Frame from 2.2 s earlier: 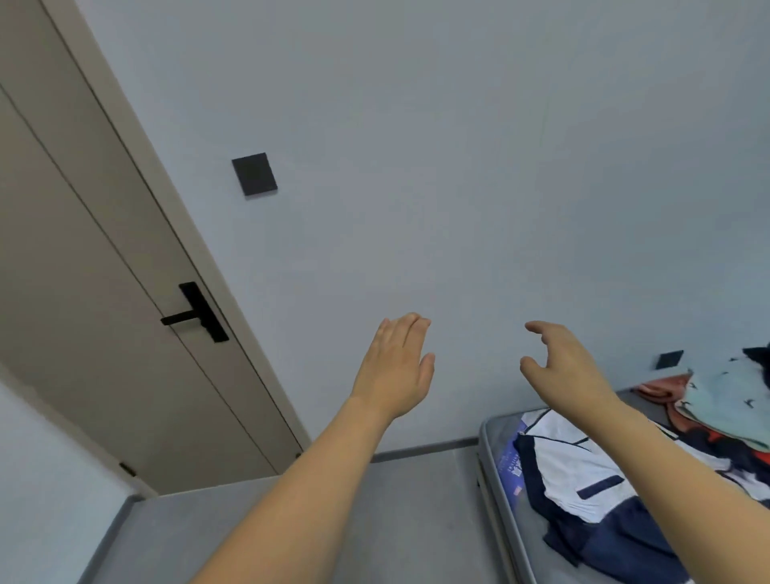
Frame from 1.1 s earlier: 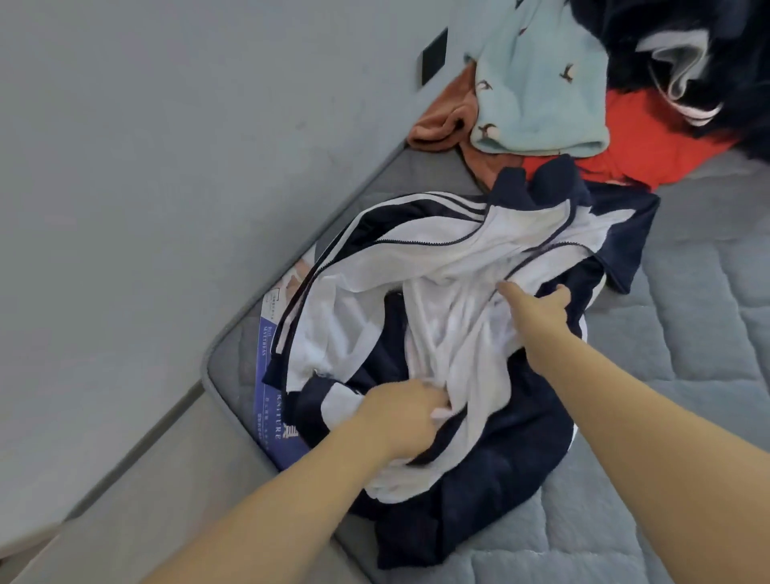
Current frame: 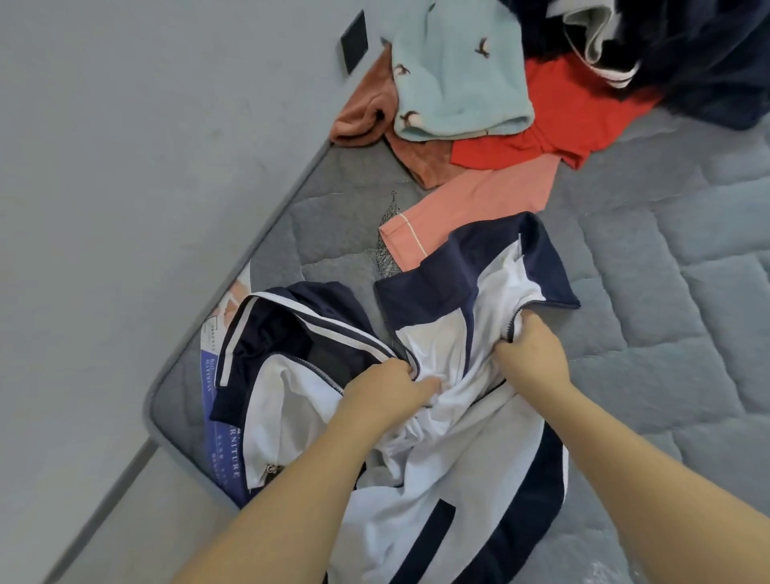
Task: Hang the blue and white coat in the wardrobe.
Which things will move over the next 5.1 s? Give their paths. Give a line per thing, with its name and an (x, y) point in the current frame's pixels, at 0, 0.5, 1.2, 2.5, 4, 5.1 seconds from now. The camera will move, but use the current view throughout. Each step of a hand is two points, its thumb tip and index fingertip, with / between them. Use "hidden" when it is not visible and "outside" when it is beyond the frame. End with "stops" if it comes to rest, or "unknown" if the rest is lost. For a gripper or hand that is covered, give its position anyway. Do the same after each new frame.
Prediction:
blue and white zip coat: (445, 421) (383, 428) hidden hidden hidden hidden
left hand: (439, 377)/(409, 397) (251, 287)/(294, 292) unknown
right hand: (506, 344)/(511, 327) (413, 313)/(427, 274) unknown

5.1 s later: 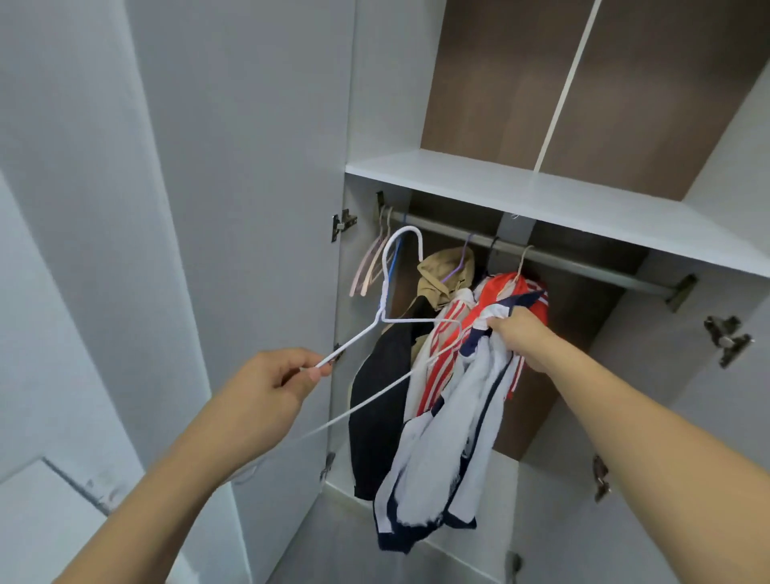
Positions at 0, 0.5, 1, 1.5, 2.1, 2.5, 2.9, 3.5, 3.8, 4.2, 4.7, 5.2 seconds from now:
blue and white zip coat: (451, 434) (434, 493) (418, 528) (406, 511) (355, 484) (427, 467) (571, 457) (586, 429) (563, 410) (531, 385) (540, 416) (531, 378)
white clothes hanger: (379, 337) (289, 402) (239, 427) (227, 394) (318, 357) (417, 334) (566, 341) (585, 322) (582, 281) (589, 260) (561, 302) (574, 284)
left hand: (319, 363)/(336, 378) (235, 403)/(261, 421) (193, 405)/(229, 424) (176, 377)/(211, 390) (300, 390)/(319, 408) (363, 376)/(393, 386) (532, 436)/(546, 425) (458, 340)/(465, 358) (488, 261)/(503, 271) (549, 200)/(550, 219) (513, 289)/(513, 296) (551, 297)/(548, 287)
right hand: (494, 317)/(500, 317) (488, 333)/(505, 337) (487, 339)/(503, 357) (489, 357)/(491, 370) (440, 350)/(443, 323) (523, 319)/(534, 327) (662, 319)/(672, 327) (662, 312)/(667, 322) (635, 304)/(641, 315) (611, 302)/(629, 310) (593, 325)/(586, 309) (594, 316)/(585, 315)

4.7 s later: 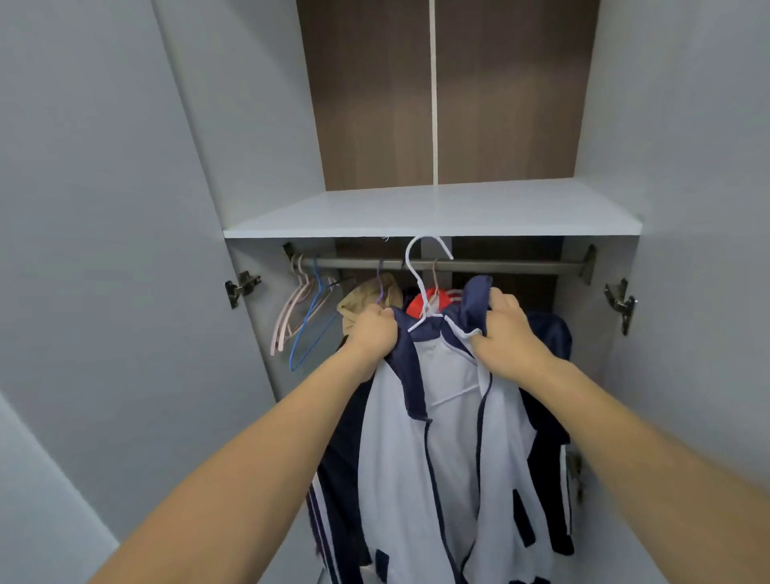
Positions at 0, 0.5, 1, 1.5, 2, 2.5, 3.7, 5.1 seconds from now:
blue and white zip coat: (445, 440) (452, 395) (465, 371) (467, 399) (452, 400) (456, 428) (450, 448) (448, 454)
white clothes hanger: (428, 315) (464, 288) (475, 298) (477, 310) hidden hidden hidden hidden
left hand: (389, 313)/(394, 319) (450, 306)/(447, 297) (460, 308)/(457, 297) (478, 354)/(475, 333) (474, 474)/(473, 456) (476, 509)/(479, 508) (471, 499)/(476, 498) (475, 497)/(464, 513)
right hand: (473, 328)/(467, 313) (499, 313)/(494, 313) (501, 328)/(499, 326) (501, 382)/(498, 380) (495, 446)/(494, 447) (508, 498)/(509, 495) (485, 517)/(493, 514) (483, 507)/(489, 514)

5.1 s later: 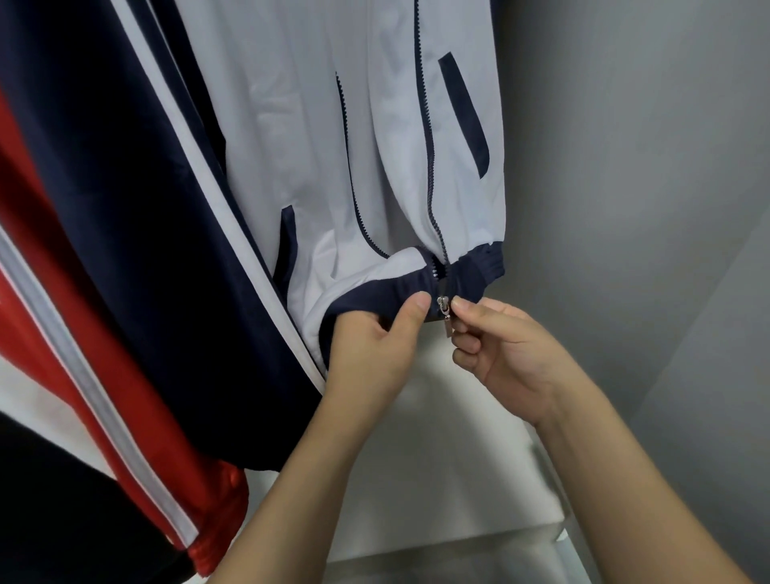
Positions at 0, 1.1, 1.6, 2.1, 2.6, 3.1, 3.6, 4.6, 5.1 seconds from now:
blue and white zip coat: (313, 181) (315, 185) (322, 190) (315, 192) (319, 193) (317, 192) (307, 194) (300, 119) outside
left hand: (421, 292)/(398, 344) (449, 340)/(417, 359) (441, 333)/(427, 362) (434, 333)/(417, 323) (436, 335)/(427, 337) (397, 301)/(399, 317) (384, 296)/(388, 312) (400, 205)/(408, 204) outside
right hand: (450, 305)/(469, 320) (445, 308)/(460, 330) (461, 293)/(473, 320) (456, 297)/(466, 329) (453, 298)/(466, 327) (440, 310)/(456, 331) (430, 317)/(454, 341) (454, 297)/(467, 313) (446, 245)/(469, 251)

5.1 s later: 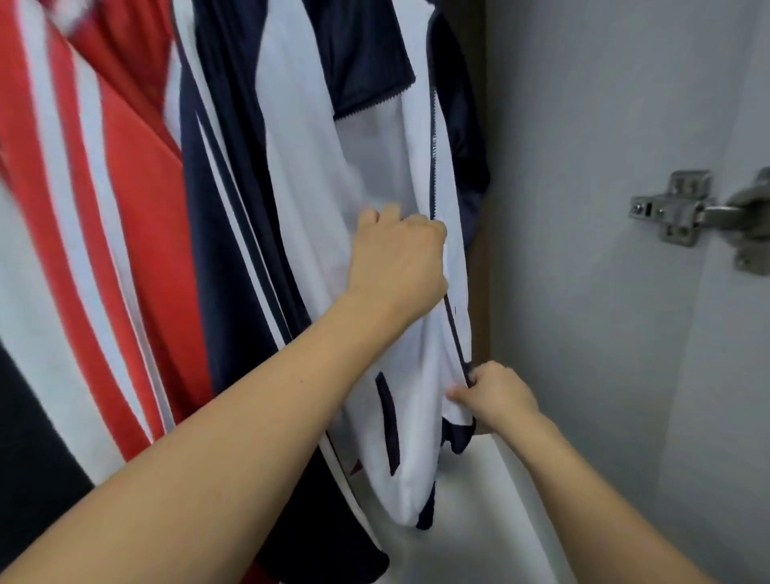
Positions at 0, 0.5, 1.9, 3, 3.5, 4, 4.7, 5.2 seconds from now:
blue and white zip coat: (343, 241) (356, 217) (348, 42) outside outside stops
left hand: (421, 252)/(423, 250) (407, 128)/(418, 132) outside outside outside outside unknown
right hand: (450, 389)/(468, 397) (441, 294)/(449, 297) (385, 28)/(407, 45) outside outside outside unknown

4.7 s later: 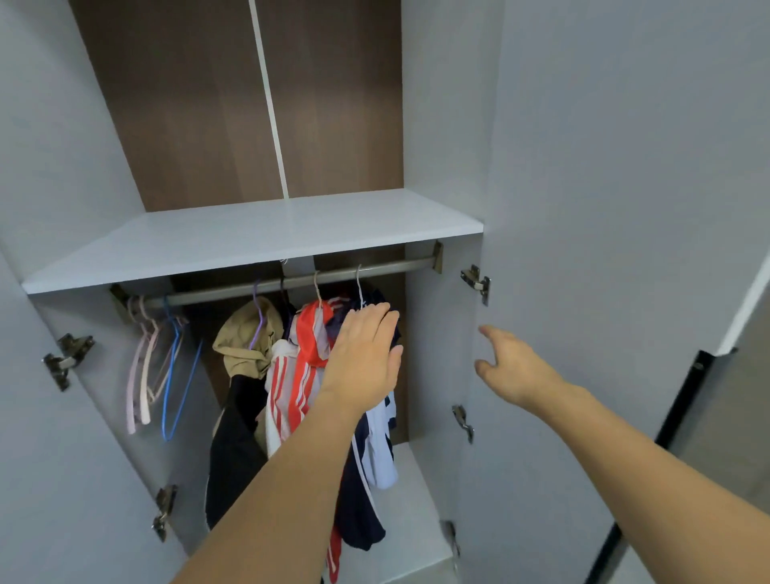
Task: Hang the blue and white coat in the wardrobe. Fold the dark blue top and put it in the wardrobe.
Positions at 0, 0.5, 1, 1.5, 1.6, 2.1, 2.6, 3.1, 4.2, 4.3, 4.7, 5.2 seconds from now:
left hand: (397, 345)/(391, 312) (566, 431)/(584, 384) outside unknown
right hand: (478, 357)/(483, 322) (703, 488)/(698, 428) unknown

